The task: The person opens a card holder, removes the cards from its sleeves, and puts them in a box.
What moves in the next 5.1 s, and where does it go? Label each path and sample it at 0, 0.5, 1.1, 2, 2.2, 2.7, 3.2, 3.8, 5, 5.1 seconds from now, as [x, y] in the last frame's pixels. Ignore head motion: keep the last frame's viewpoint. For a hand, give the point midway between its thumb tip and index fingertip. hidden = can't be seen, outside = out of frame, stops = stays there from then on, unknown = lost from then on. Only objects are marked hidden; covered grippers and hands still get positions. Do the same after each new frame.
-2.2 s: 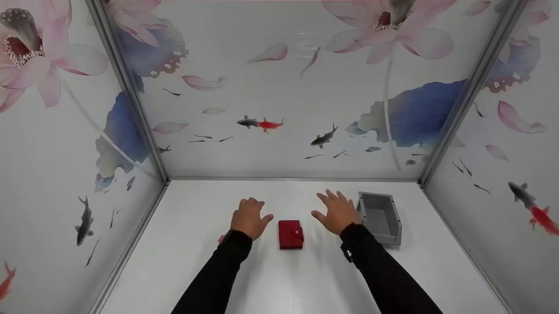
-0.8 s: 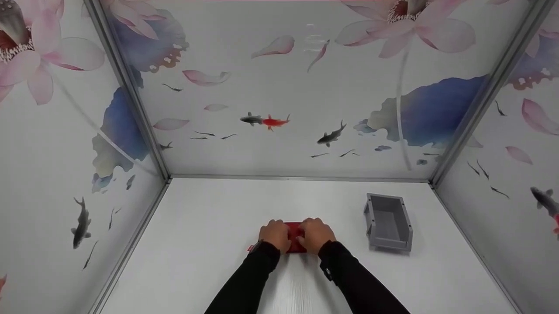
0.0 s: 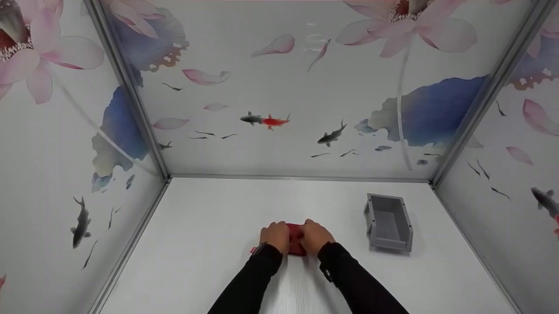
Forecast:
left hand: [290, 237] [290, 234] [291, 234] [292, 234] [293, 235] [293, 235] [293, 233] [293, 237] [300, 228] [297, 227]
right hand: [306, 239] [306, 240] [306, 238] [307, 236] [307, 237] [308, 237] [317, 240] [317, 244] [318, 248] [318, 249]

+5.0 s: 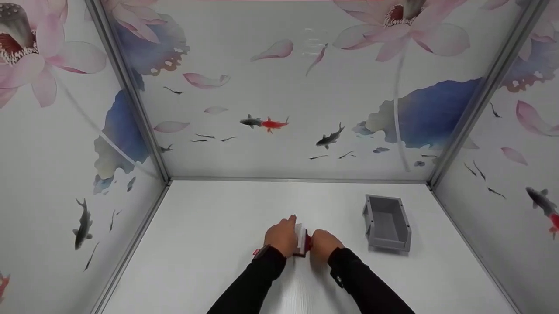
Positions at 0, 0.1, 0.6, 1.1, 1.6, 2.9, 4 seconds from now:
red card holder: [300, 242] [299, 242] [295, 240] [291, 238] stops
left hand: [299, 229] [296, 228] [298, 244] [294, 241] [287, 237] [288, 241] [294, 247]
right hand: [318, 249] [317, 250] [317, 248] [316, 248] [316, 249] [316, 249] [313, 259]

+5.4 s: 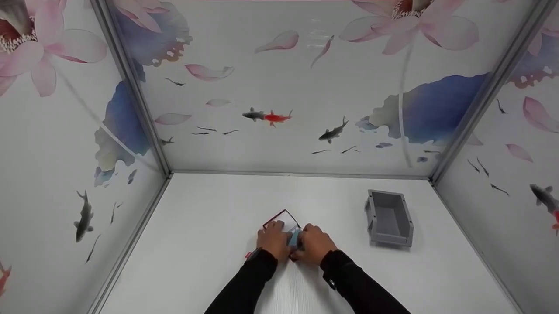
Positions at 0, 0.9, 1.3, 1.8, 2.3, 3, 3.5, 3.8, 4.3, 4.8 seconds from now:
red card holder: [287, 231] [292, 232] [294, 234] [302, 243] [301, 244] [302, 254] stops
blue card with dark stripe: [294, 238] [297, 242] [299, 245] [301, 254] [300, 248] [298, 253] stops
left hand: [297, 241] [295, 242] [303, 252] [306, 260] [304, 251] [302, 256] stops
right hand: [300, 251] [305, 253] [307, 253] [311, 246] [313, 251] [308, 252] [304, 252] [303, 252] [304, 242] [307, 243]

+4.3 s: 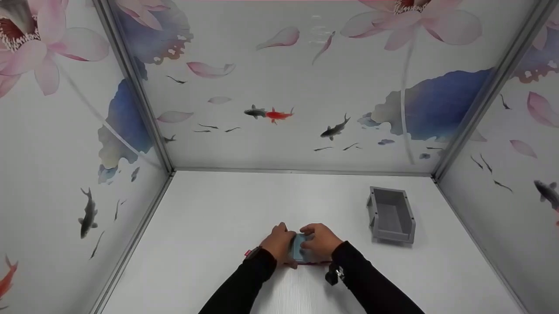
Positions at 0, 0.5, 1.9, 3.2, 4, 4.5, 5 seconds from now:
blue card with dark stripe: [299, 248] [298, 248] [301, 246] [350, 219] [391, 205] [392, 213] [386, 219]
right hand: [305, 239] [308, 239] [312, 239] [360, 213] [404, 199] [402, 205] [399, 212]

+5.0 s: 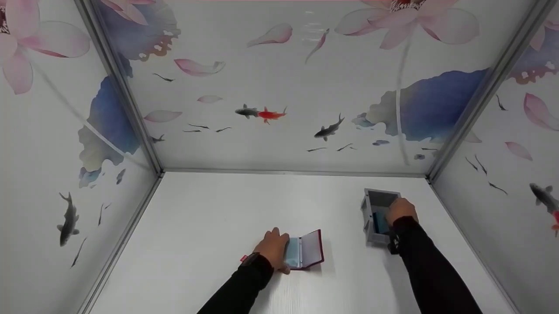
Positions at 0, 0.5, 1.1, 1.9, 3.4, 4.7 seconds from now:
right hand: [394, 215] [390, 215] [391, 216] [313, 224] [297, 243] [304, 239]

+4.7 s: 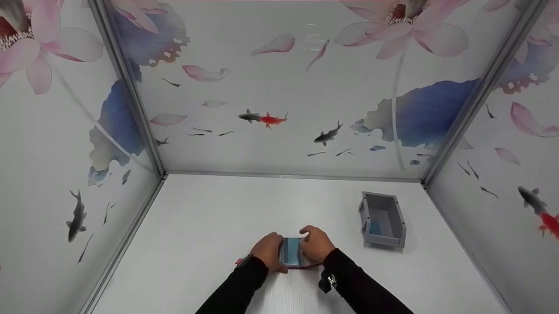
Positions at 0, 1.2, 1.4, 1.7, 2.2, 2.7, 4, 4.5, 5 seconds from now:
blue card with dark stripe: [292, 251] [293, 250] [293, 250] [296, 250] [306, 249] [314, 243] [379, 213] [387, 211] [386, 218]
right hand: [304, 239] [304, 244] [304, 244] [306, 243] [313, 240] [322, 234] [386, 205] [393, 202] [393, 209]

